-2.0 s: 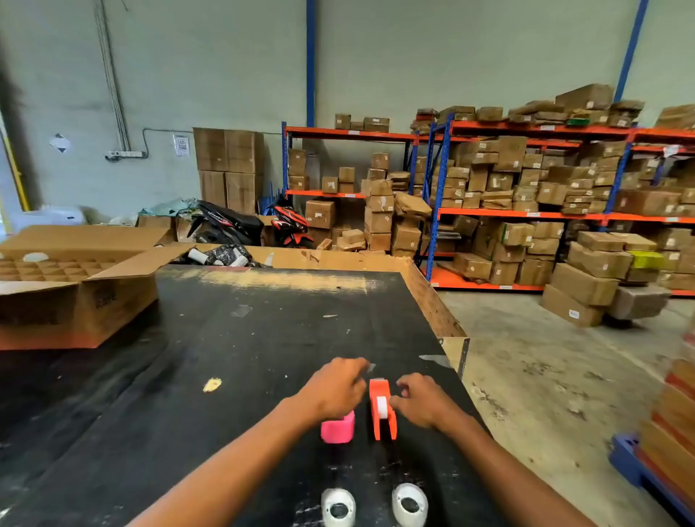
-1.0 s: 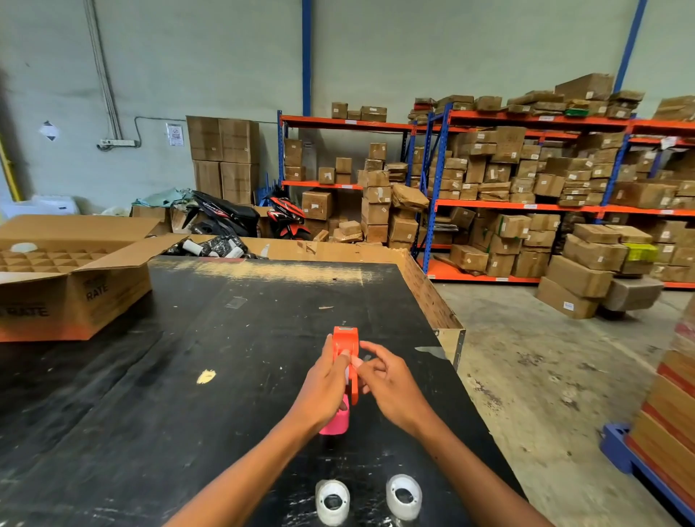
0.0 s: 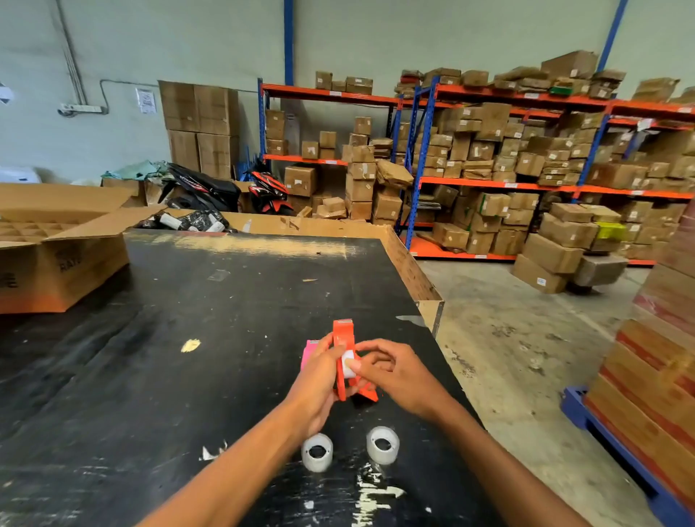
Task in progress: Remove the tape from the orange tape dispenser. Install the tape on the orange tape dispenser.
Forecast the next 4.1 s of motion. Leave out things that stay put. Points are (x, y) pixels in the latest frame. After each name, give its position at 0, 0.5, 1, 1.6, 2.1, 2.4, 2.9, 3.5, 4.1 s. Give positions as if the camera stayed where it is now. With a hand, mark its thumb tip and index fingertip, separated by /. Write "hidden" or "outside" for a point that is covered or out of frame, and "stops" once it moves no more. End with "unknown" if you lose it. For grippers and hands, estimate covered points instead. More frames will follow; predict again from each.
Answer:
orange tape dispenser body: (342, 353) (397, 376) (371, 372) (336, 377) (320, 372) (304, 359) (295, 361) (319, 356) (315, 353)
orange dispenser side cover: (366, 390) (366, 390) (366, 390) (366, 390) (362, 380) (360, 376) (343, 353) (338, 352) (323, 351)
thin white tape roll: (349, 364) (410, 390) (436, 446) (426, 451) stops
full clear tape roll: (382, 444) (382, 444) (382, 444) (370, 408) (331, 379) (316, 364) (303, 364) (325, 365) (316, 364)
left hand: (351, 345)/(363, 337) (403, 368)/(403, 359) (381, 365)/(373, 345) (343, 374)/(345, 362) (324, 365)/(330, 364) (304, 352)/(313, 352) (294, 352)/(309, 357) (316, 347)/(335, 351) (307, 344)/(329, 345)
right hand: (349, 366)/(347, 353) (415, 384)/(409, 389) (422, 457)/(426, 425) (370, 409)/(369, 374) (334, 387)/(336, 351) (361, 346)/(358, 354) (339, 362)/(339, 355) (336, 363)/(338, 342) (323, 357)/(311, 355)

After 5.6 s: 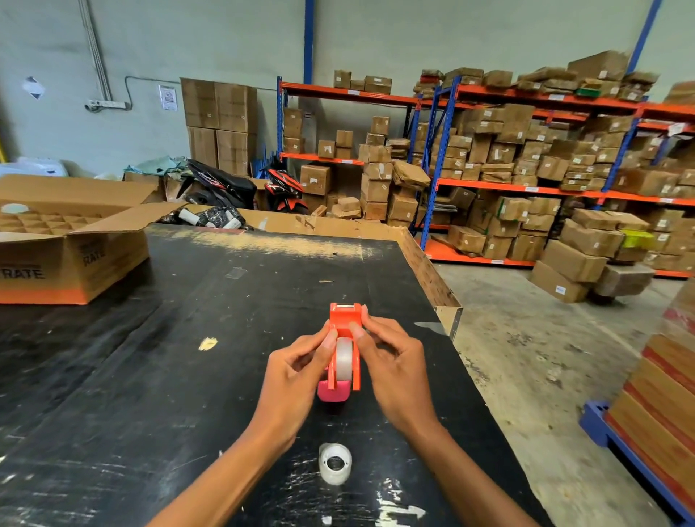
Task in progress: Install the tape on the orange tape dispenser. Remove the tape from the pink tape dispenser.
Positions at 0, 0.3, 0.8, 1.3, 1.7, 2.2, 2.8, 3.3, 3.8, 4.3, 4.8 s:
orange tape dispenser body: (341, 341) (345, 343) (342, 361) (344, 378) (345, 380) (366, 375) (400, 360) (398, 359) (374, 371) stops
orange dispenser side cover: (356, 350) (356, 351) (353, 371) (357, 382) (358, 384) (378, 378) (412, 365) (411, 363) (383, 362) stops
full clear tape roll: (343, 359) (342, 357) (342, 377) (343, 391) (343, 396) (361, 389) (394, 368) (393, 367) (384, 374) stops
thin white tape roll: (335, 368) (335, 368) (335, 368) (335, 368) (335, 368) (335, 368) (335, 368) (335, 368) (335, 368) (334, 368) (362, 356)
left hand: (333, 340)/(340, 326) (336, 338)/(338, 322) (332, 352)/(336, 337) (348, 366)/(349, 346) (353, 382)/(348, 345) (368, 367)/(365, 356) (385, 348)/(398, 369) (383, 353)/(398, 371) (332, 386)/(317, 343) (350, 393)/(337, 368) (336, 355)/(336, 347)
right hand: (354, 330)/(351, 311) (353, 333)/(357, 307) (338, 363)/(340, 356) (355, 322)/(351, 323) (355, 325)/(354, 329) (374, 327)/(374, 332) (398, 357)/(389, 374) (394, 357)/(383, 372) (359, 351)/(354, 347) (342, 374)/(342, 362) (359, 370)/(359, 358)

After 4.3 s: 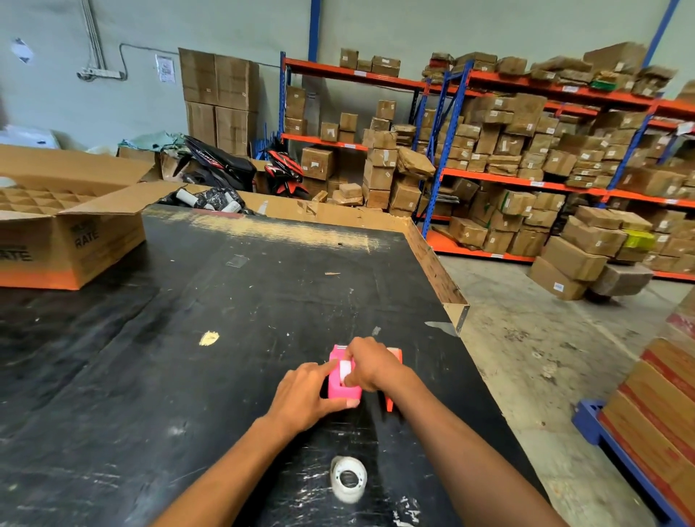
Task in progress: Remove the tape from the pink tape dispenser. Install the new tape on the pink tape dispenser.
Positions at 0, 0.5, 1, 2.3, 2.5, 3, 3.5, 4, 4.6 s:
thin white tape roll: (345, 372) (379, 362) (376, 378) (378, 410) (390, 436) (400, 502) stops
full clear tape roll: (349, 478) (349, 478) (349, 478) (349, 478) (349, 478) (349, 478) (343, 444) (343, 414) (339, 410)
small clear plastic spindle: hidden (376, 363) (374, 383) (366, 417) (356, 413) (333, 428) (315, 429) (329, 415) (340, 412)
left hand: (364, 401)/(348, 372) (352, 362)/(350, 351) (382, 380)/(390, 393) (370, 407)/(382, 423) (350, 404)/(360, 403) (329, 421)/(338, 416) (312, 424)/(321, 419) (333, 414)/(344, 402) (343, 412)/(345, 414)
right hand: (353, 378)/(353, 365) (376, 378)/(375, 365) (373, 396)/(370, 389) (381, 432)/(393, 439) (387, 462)/(404, 459) (389, 497)/(399, 496) (344, 450)/(345, 413) (349, 427)/(353, 384) (333, 432)/(346, 370)

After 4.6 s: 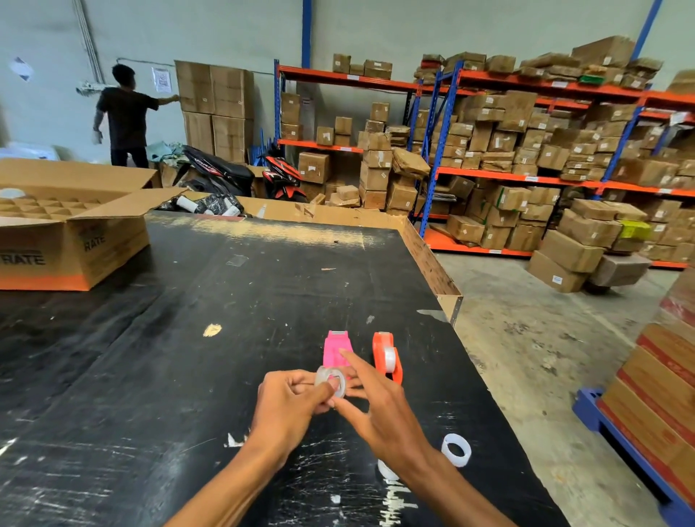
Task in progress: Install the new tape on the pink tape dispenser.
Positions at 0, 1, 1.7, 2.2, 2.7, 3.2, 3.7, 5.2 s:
full clear tape roll: (331, 382) (341, 342) (338, 355) (339, 354) (339, 353) (339, 352) (339, 352) (339, 344)
small clear plastic spindle: (332, 382) (339, 344) hidden hidden hidden hidden hidden hidden
left hand: (335, 383)/(337, 385) (324, 354)/(340, 337) (331, 358)/(332, 344) (332, 358)/(333, 344) (332, 358)/(335, 346) (329, 360)/(337, 343) (331, 358)/(338, 341) (367, 374)/(370, 360)
right hand: (326, 399)/(336, 345) (336, 340)/(341, 340) (332, 354)/(338, 346) (334, 353)/(336, 346) (337, 349)/(339, 344) (347, 328)/(344, 332) (336, 328)/(336, 333) (404, 355)/(408, 368)

